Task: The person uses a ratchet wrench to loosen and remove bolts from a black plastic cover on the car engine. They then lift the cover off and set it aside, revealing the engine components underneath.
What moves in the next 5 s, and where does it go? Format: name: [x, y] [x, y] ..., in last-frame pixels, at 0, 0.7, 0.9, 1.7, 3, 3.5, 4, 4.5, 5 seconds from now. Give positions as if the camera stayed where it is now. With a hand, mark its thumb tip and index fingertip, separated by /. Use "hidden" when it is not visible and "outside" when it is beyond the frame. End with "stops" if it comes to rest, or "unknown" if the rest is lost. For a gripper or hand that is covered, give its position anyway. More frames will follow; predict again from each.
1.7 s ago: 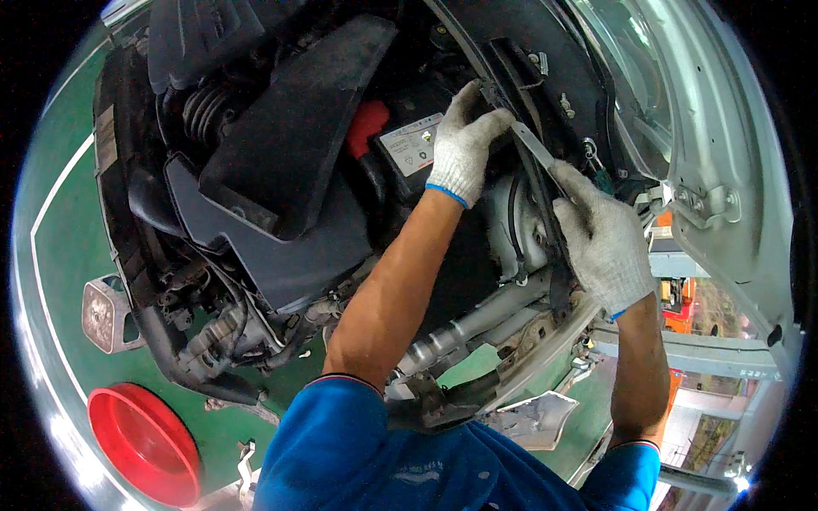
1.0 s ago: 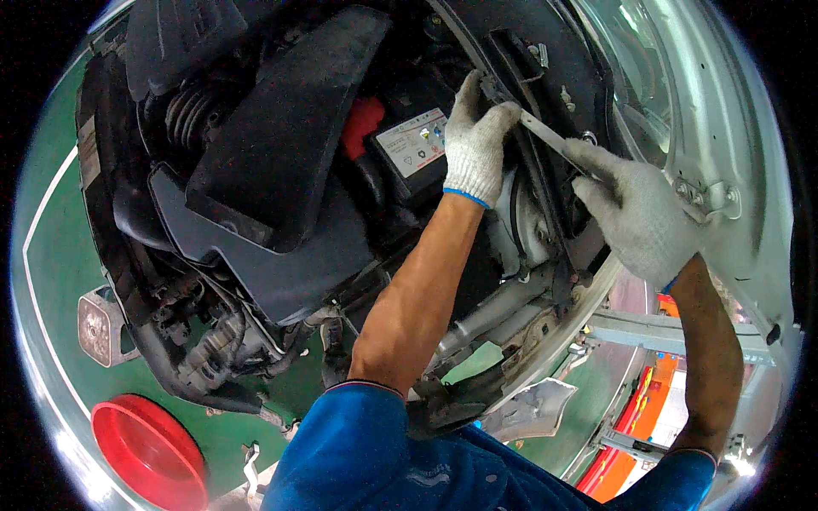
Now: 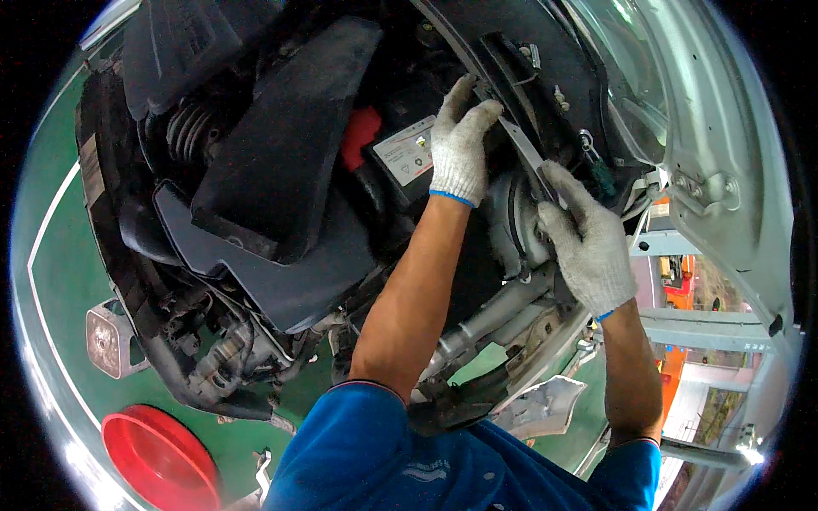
flat metal forked pry tool: [528, 153] [520, 161] [522, 150] [531, 165] [506, 170] [504, 171] [531, 233] [621, 289] [587, 235]
left hand: [492, 106]/[470, 80] [503, 114]/[474, 82] [503, 110]/[472, 79] [478, 106]/[475, 78] [490, 89]/[477, 82] [489, 90]/[476, 78] [504, 30]/[490, 17] outside [533, 206]/[528, 190]
right hand: [547, 208]/[549, 171] [528, 207]/[535, 171] [533, 202]/[540, 167] [549, 217]/[551, 182] [501, 209]/[523, 173] [499, 199]/[511, 181] [540, 291]/[548, 257] [606, 329]/[602, 307] [580, 280]/[594, 269]

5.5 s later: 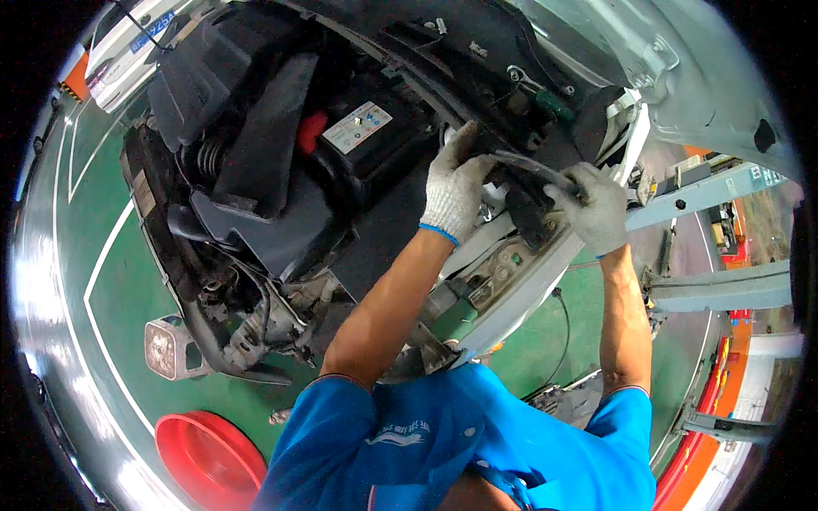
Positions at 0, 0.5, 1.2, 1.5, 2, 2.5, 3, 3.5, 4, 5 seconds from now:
flat metal forked pry tool: [537, 169] [597, 138] [590, 133] [579, 126] [582, 118] [611, 118] [645, 117] [649, 130] [654, 123] [647, 138]
long black plastic cowl cover: [432, 46] [483, 69] [519, 108] [532, 119] [517, 105] [528, 81] [520, 49] [516, 51] [514, 40] [455, 23]
left hand: [485, 157]/[480, 128] [557, 185]/[545, 146] [494, 189]/[492, 173] [512, 190]/[514, 186] [518, 187]/[516, 174] [528, 178]/[521, 163] [565, 185]/[534, 149] [559, 196]/[528, 145] [556, 197]/[528, 145] [552, 198]/[549, 145]
right hand: [551, 188]/[563, 177] [577, 170]/[585, 157] [571, 170]/[580, 154] [569, 172]/[573, 157] [568, 165]/[570, 152] [585, 155]/[591, 139] [610, 158]/[611, 128] [610, 169]/[605, 140] [618, 164]/[612, 142] [615, 184]/[613, 169]

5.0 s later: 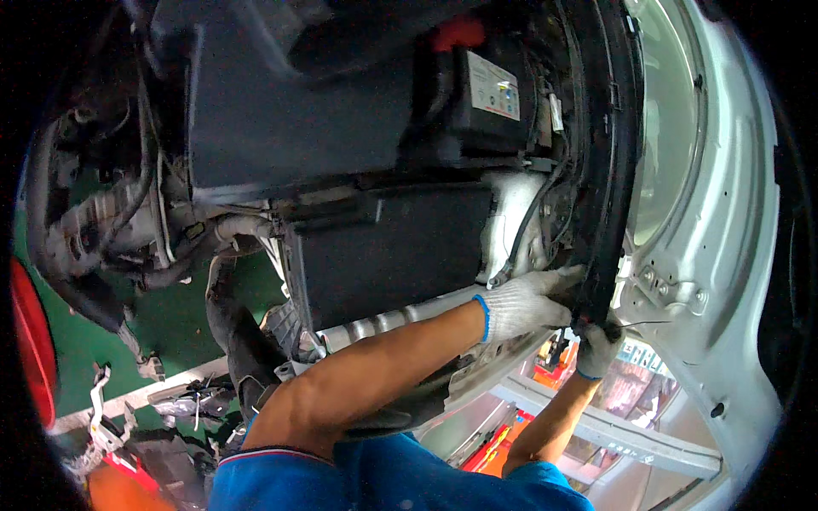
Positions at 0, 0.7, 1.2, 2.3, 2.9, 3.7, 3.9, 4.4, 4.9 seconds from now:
flat metal forked pry tool: [635, 323] [593, 342] [565, 353] hidden hidden [571, 330] [559, 325] [516, 345] [522, 354]
long black plastic cowl cover: [616, 115] [616, 121] [616, 131] [631, 172] [613, 158] [601, 217] [599, 223] [578, 159] [546, 160]
left hand: [566, 322]/[583, 272] [558, 330]/[569, 285] [561, 333]/[572, 278] [471, 312]/[481, 275] [470, 302]/[471, 260] [547, 336]/[549, 314] [528, 318]/[532, 297] [525, 263]/[520, 258] [491, 283]/[501, 256]
right hand: [587, 328]/[591, 315] [541, 354]/[584, 325] [544, 348]/[582, 330] [532, 404]/[572, 382] [540, 365]/[583, 339] [544, 336]/[583, 306] [537, 338]/[582, 302] [519, 346]/[564, 298] [535, 332]/[554, 304]

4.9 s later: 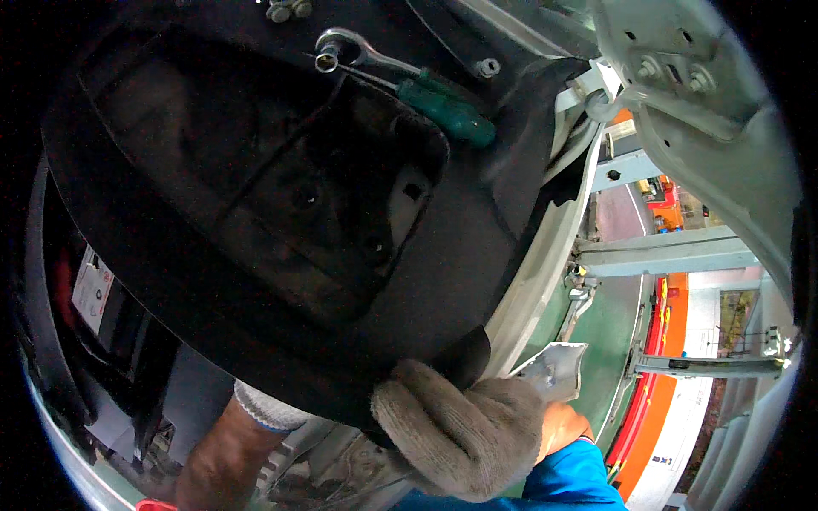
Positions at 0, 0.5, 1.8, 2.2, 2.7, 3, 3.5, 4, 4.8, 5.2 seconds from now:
flat metal forked pry tool: [385, 469] [418, 469] [402, 433] [380, 412] [426, 431] [403, 413] [421, 37] outside [273, 12] [273, 12]
long black plastic cowl cover: [256, 141] [37, 348] hidden hidden hidden hidden [53, 121] stops
left hand: [348, 351]/[347, 295] [318, 256]/[287, 199] [283, 212]/[249, 154] [264, 246]/[248, 175] [418, 455]/[403, 380] [451, 431]/[437, 361] [455, 412]/[357, 309] [443, 411]/[352, 311] [390, 406]/[335, 328] [270, 432]/[284, 363]
right hand: [410, 420]/[381, 387] [429, 415]/[467, 346] [444, 397]/[457, 324] [426, 396]/[438, 314] [462, 389]/[475, 293] [473, 377]/[462, 297] [479, 107]/[486, 53] [380, 4]/outside outside [321, 238]/[304, 186]

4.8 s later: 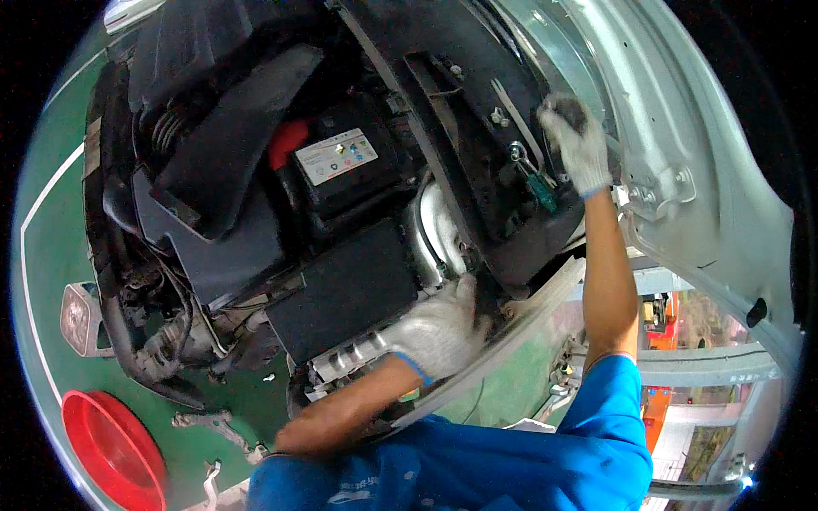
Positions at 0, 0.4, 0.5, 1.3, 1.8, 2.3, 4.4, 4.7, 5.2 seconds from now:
green-handled ratchet wrench: [532, 171] [532, 171] [531, 167] [532, 130] [525, 107] [471, 288] [419, 254] [436, 222] [456, 182]
long black plastic cowl cover: [444, 83] [444, 83] [444, 83] [444, 83] [444, 83] [444, 83] [463, 124] [476, 137] [481, 143]
small chrome socket: hidden [440, 254] [449, 272] [416, 292] [408, 287] [435, 267] hidden hidden hidden
left hand: [471, 324]/[455, 269] [461, 269]/[465, 251] [459, 288]/[464, 274] [432, 306]/[433, 289] [420, 301]/[421, 281] [434, 288]/[428, 260] [432, 262]/[416, 243] [446, 194]/[433, 188] [431, 173]/[436, 164]
right hand: [546, 115]/[548, 105] [507, 207]/[508, 188] [534, 154]/[538, 142] [509, 93]/[509, 117] [505, 65]/[498, 79] [468, 256]/[453, 274] [493, 241]/[508, 174] [500, 242]/[503, 172] [499, 247]/[509, 172]

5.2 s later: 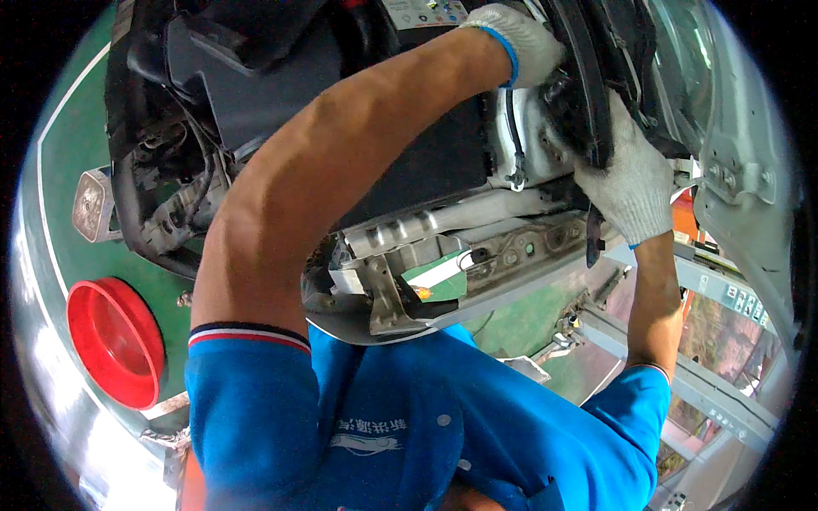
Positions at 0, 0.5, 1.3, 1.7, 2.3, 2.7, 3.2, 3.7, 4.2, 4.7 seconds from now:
green-handled ratchet wrench: [552, 79] [552, 76] hidden hidden hidden [544, 81] [547, 67] [564, 75] [561, 65] [563, 73]
long black plastic cowl cover: [601, 45] [602, 46] [606, 40] [613, 36] [613, 35] [602, 39] [584, 1] [606, 30] [604, 36] [604, 40]
left hand: [529, 61]/[532, 56] [520, 63]/[533, 53] [547, 84]/[543, 82] [536, 64]/[534, 62] [526, 67]/[538, 64] [531, 78]/[539, 61] [527, 65]/[533, 56] [554, 57]/[547, 47] [552, 43]/[546, 31] [546, 55]/[535, 44]
right hand: [585, 158]/[614, 88] [583, 156]/[612, 90] [601, 156]/[618, 89] [606, 157]/[623, 92] [606, 161]/[620, 91] [596, 166]/[615, 95] [602, 168]/[618, 97] stops

